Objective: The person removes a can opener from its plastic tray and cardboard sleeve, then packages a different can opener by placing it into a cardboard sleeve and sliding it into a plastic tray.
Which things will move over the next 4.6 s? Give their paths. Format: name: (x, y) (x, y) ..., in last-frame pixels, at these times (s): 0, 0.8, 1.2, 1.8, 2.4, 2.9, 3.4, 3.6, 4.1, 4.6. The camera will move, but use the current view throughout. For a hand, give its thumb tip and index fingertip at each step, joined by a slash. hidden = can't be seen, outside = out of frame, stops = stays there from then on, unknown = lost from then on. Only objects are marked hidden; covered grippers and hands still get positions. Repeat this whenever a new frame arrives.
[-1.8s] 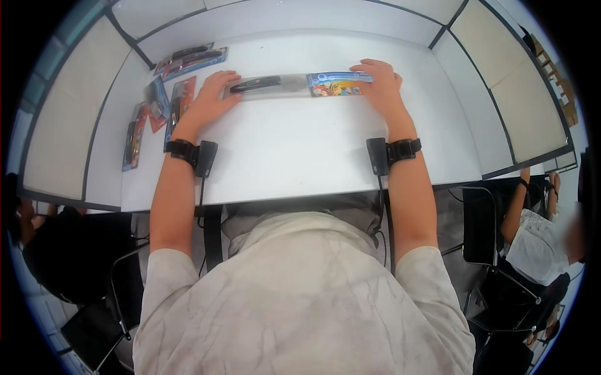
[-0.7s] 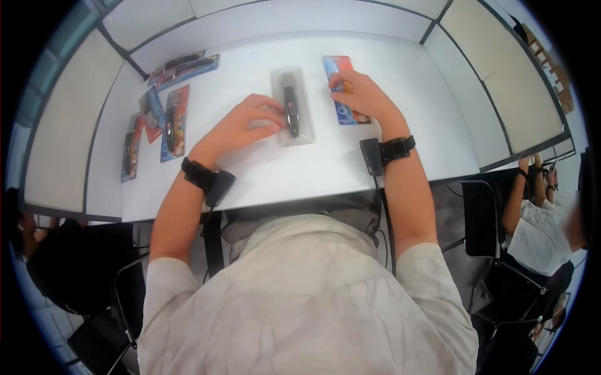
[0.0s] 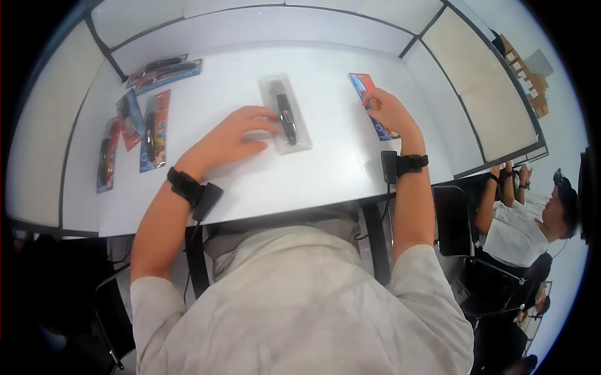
black can opener: (285, 114) (277, 97) (276, 110) (285, 106) (259, 94) stops
clear plastic tray: (285, 114) (277, 108) (349, 100) (362, 103) stops
colorful cardboard sleeve: (375, 106) (392, 107) stops
black can opener: (151, 135) (151, 135) (151, 135) (151, 135) (148, 138) (273, 100) (313, 130) (313, 132) hidden hidden
clear plastic tray: (154, 130) (154, 130) (154, 130) (154, 130) (153, 130) (271, 104) (308, 128) (307, 129) (308, 109) (304, 116)
colorful cardboard sleeve: (156, 130) (156, 130) (156, 130) (156, 130) (155, 130) (273, 106) (310, 128) (309, 129) (308, 109) (306, 116)
left hand: (259, 146)/(275, 133) (242, 108)/(247, 101) (243, 111)/(248, 102) (268, 132)/(283, 105) (158, 124)/(142, 130) (271, 108)/(253, 104) (293, 154)/(297, 146) (292, 148)/(296, 144) (289, 133)/(289, 129) (289, 127)/(287, 108)
right hand: (372, 111)/(369, 105) (271, 123)/(278, 101) (356, 104)/(360, 86) (307, 119)/(310, 93) (271, 96)/(274, 86) (297, 79)/(282, 86) (293, 94)/(305, 86) (290, 109)/(303, 84) (311, 90)/(308, 82) (306, 86)/(304, 78)

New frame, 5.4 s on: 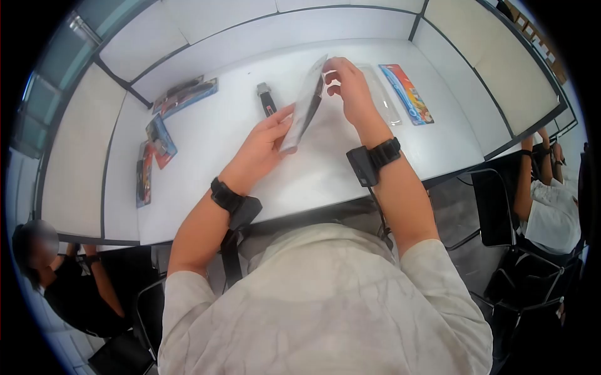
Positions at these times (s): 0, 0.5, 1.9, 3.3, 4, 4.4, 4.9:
black can opener: (314, 105) (318, 142) (239, 168) (236, 165) (328, 146) (334, 133) (313, 139)
clear plastic tray: (308, 105) (320, 138) (243, 165) (240, 162) (329, 140) (336, 131) (314, 141)
colorful cardboard sleeve: (305, 105) (320, 138) (243, 163) (240, 161) (330, 137) (336, 124) (313, 119)
left hand: (289, 120)/(299, 109) (282, 124)/(286, 115) (249, 183)/(231, 191) (247, 177)/(230, 191) (340, 170)/(315, 179) (343, 155)/(319, 162) (323, 159)/(303, 168)
right hand: (334, 59)/(323, 66) (318, 93)/(320, 98) (248, 117)/(253, 115) (238, 112)/(236, 108) (337, 82)/(344, 80) (338, 77)/(341, 77) (312, 73)/(318, 70)

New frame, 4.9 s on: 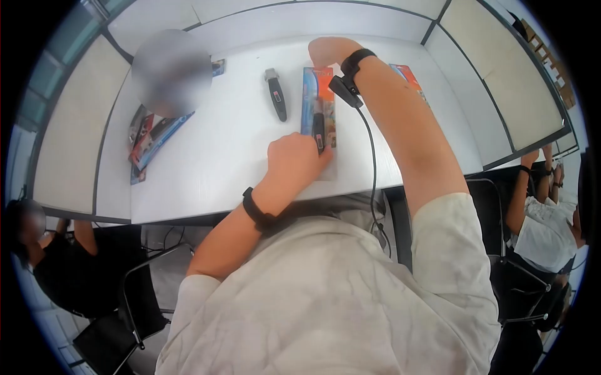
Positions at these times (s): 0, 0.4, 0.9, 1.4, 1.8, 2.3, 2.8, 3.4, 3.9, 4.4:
black can opener: (318, 129) (316, 130) (317, 134) (315, 129) (315, 125) (315, 126) (312, 119) (304, 89) stops
clear plastic tray: (319, 131) (316, 132) (316, 136) (314, 131) (315, 127) (314, 128) (310, 121) (300, 90) (337, 60) (377, 91)
colorful cardboard sleeve: (318, 110) (316, 88) (314, 80) (421, 62) (419, 94) (409, 93) stops
left hand: (326, 150)/(305, 157) (324, 148)/(302, 159) (325, 148)/(305, 156) (324, 146)/(304, 155) (324, 141)/(302, 152) (324, 142)/(303, 153) (317, 126)/(303, 144) (231, 78)/(226, 89) (237, 87)/(235, 97) (238, 88)/(236, 99)
right hand: (321, 64)/(328, 62) (314, 50)/(318, 50) (314, 74)/(313, 69) (419, 53)/(426, 39) (416, 89)/(421, 80) (399, 93)/(412, 79) (347, 107)/(352, 94) (300, 98)/(305, 81) (334, 67)/(342, 46) (381, 88)/(386, 69)

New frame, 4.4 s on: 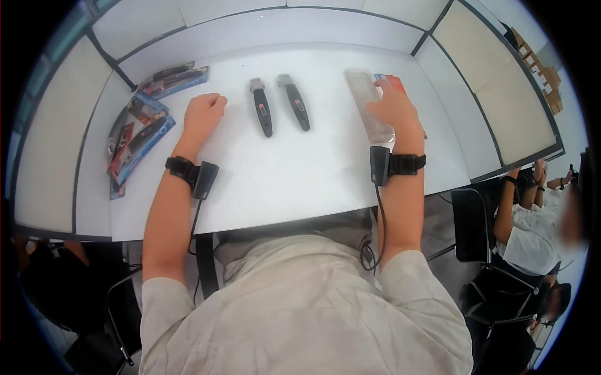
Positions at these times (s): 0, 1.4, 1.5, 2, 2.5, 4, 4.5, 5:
black can opener: (142, 143) (149, 128) (151, 129) (161, 89) (247, 73) (289, 143) (289, 143) (273, 166)
clear plastic tray: (144, 146) (149, 134) (151, 134) (164, 86) (254, 72) (293, 146) (296, 146) (274, 166)
colorful cardboard sleeve: (146, 149) (152, 137) (153, 137) (166, 85) (255, 70) (295, 144) (298, 145) (278, 165)
left hand: (222, 99)/(219, 110) (152, 133)/(142, 115) (154, 143)/(145, 123) (150, 70)/(152, 71) (212, 78)/(229, 69) (295, 147)/(297, 135) (290, 156)/(268, 147) (261, 186)/(259, 167)
right hand: (372, 101)/(378, 82) (350, 78)/(355, 66) (349, 79)/(351, 67) (315, 92)/(312, 85) (295, 95)/(290, 96) (307, 97)/(311, 111) (319, 98)/(323, 112) (330, 163)/(334, 172)

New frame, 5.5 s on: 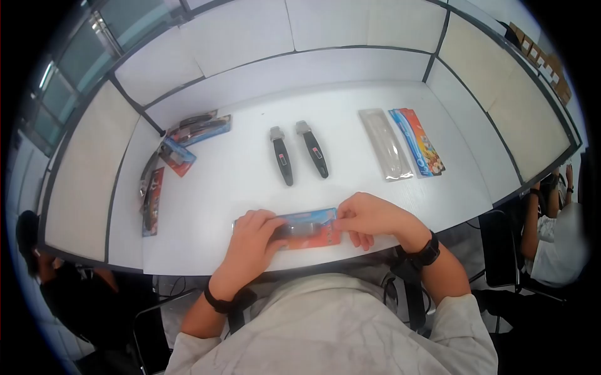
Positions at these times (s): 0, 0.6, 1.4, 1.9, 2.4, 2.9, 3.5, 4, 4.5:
black can opener: (285, 231) (286, 233) (282, 232) (284, 229) (285, 229) (285, 229) (269, 222) (335, 226) (365, 210)
clear plastic tray: (286, 230) (289, 233) (282, 234) (286, 229) (287, 229) (283, 228) (272, 222) (332, 231) (362, 212)
colorful cardboard sleeve: (290, 230) (292, 234) (351, 229) (430, 219) (436, 141) (418, 139) (414, 150) stops
left hand: (279, 242)/(283, 223) (279, 242)/(282, 225) (280, 242)/(282, 227) (277, 239)/(278, 222) (276, 240)/(279, 222) (273, 239)/(277, 220) (263, 238)/(252, 220) (308, 284)/(328, 255) (309, 275)/(322, 261)
right hand: (338, 227)/(344, 236) (343, 226)/(349, 234) (403, 224)/(410, 232) (465, 198)/(467, 200) (439, 99)/(436, 95) (401, 121)/(414, 100) (358, 190)/(361, 168) (336, 250)/(342, 218) (370, 232)/(376, 205)

